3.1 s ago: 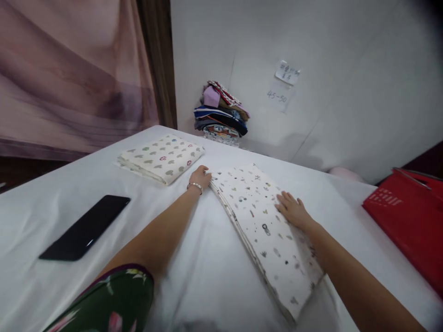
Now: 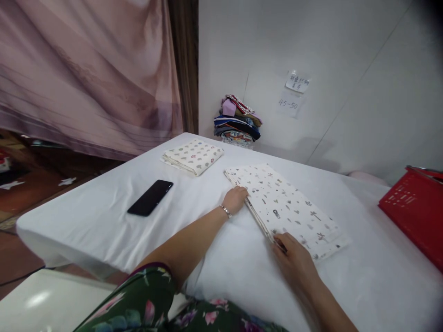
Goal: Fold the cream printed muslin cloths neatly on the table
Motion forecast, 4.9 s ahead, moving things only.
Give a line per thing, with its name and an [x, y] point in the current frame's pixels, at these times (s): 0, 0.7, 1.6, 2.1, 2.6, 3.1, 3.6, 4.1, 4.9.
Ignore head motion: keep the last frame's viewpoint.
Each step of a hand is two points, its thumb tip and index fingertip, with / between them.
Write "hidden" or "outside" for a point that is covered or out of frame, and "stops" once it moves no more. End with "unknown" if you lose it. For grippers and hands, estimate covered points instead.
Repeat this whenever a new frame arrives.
left hand: [243, 197]/[249, 198] [248, 203]/[253, 200] [243, 195]/[245, 196] [238, 189]/[240, 190] [235, 186]/[237, 186] [233, 181]/[235, 183] [229, 179]/[234, 179] [243, 183]/[243, 176] [240, 181]/[239, 177]
right hand: [275, 245]/[274, 242] [283, 238]/[279, 240] [275, 243]/[271, 239] [276, 243]/[273, 239] unknown

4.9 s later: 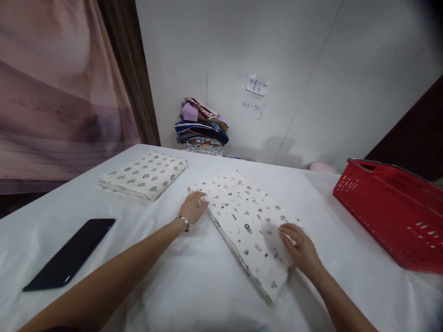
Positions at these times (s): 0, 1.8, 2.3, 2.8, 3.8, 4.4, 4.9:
cream muslin cloth with small mixed prints: [248, 219] [259, 220] [260, 222] [259, 228] [260, 220] stops
right hand: [284, 236]/[278, 232] [308, 231]/[307, 225] [310, 227]/[312, 223] [302, 231]/[308, 220] [258, 287]/[251, 259] stops

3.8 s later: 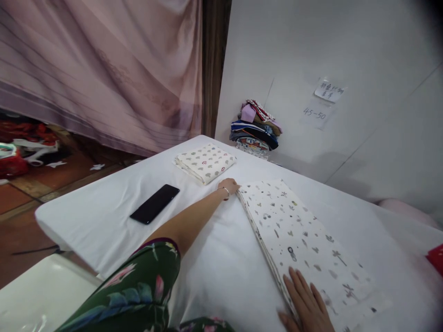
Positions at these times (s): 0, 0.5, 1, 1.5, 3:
cream muslin cloth with small mixed prints: [305, 242] [303, 242] [304, 243] [302, 242] [293, 245]
left hand: [239, 186]/[236, 187] [235, 184]/[236, 186] [235, 188]/[236, 187] [235, 182]/[233, 186] [262, 204]/[259, 193]
right hand: [286, 311]/[286, 278] [284, 309]/[286, 278] [281, 308]/[286, 278] [282, 307]/[286, 277] [286, 218]/[289, 206]

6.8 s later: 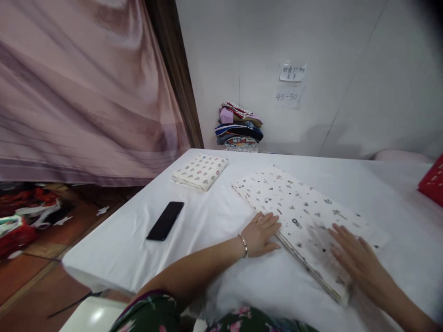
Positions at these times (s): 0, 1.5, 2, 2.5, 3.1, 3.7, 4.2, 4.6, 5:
cream muslin cloth with small mixed prints: [303, 216] [294, 210] [298, 213] [305, 220] [311, 223] [302, 215] [271, 200] [270, 202] [270, 199]
left hand: [278, 247]/[280, 224] [318, 272]/[324, 271] [328, 281]/[325, 279] [315, 271]/[319, 266] [334, 287]/[330, 278] [310, 250]/[315, 243] [243, 189]/[244, 191] [242, 191]/[242, 191] [238, 192]/[234, 189]
right hand: [336, 254]/[327, 231] [372, 224]/[378, 230] [371, 227]/[379, 236] [372, 225]/[373, 226] [383, 226]/[383, 218] unknown

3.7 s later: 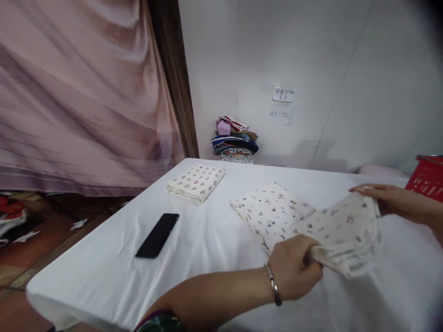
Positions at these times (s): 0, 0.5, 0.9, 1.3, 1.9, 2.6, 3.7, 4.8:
cream muslin cloth with small mixed prints: [305, 226] [270, 212] [269, 213] [269, 209] [271, 209] [273, 214] [266, 216] [274, 217]
left hand: [315, 263]/[319, 255] [242, 200]/[243, 201] [241, 201]/[241, 202] [237, 203]/[233, 199] [237, 199]/[233, 199] [246, 225]/[241, 234] [259, 214]/[248, 203] [255, 200]/[244, 192]

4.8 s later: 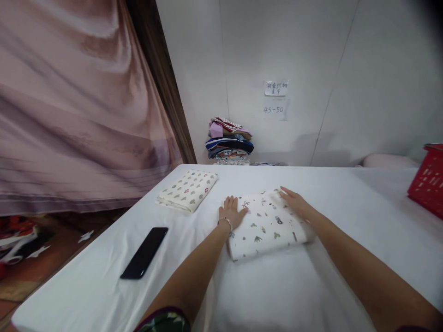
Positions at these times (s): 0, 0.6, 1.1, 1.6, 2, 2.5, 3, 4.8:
cream muslin cloth with small mixed prints: [268, 224] [262, 224] [281, 224] [293, 225] [297, 221] stops
left hand: [246, 208]/[236, 199] [238, 202]/[231, 197] [251, 227]/[242, 229] [263, 230]/[261, 234] [267, 231]/[272, 230] [269, 227]/[270, 225] [274, 218]/[273, 230] [266, 191]/[267, 189]
right hand: [281, 193]/[281, 189] [299, 223]/[305, 232] [305, 193]/[308, 189] [295, 208]/[293, 204] [272, 246]/[271, 231] [289, 229]/[287, 227] [289, 232]/[286, 229] [285, 231]/[282, 231]

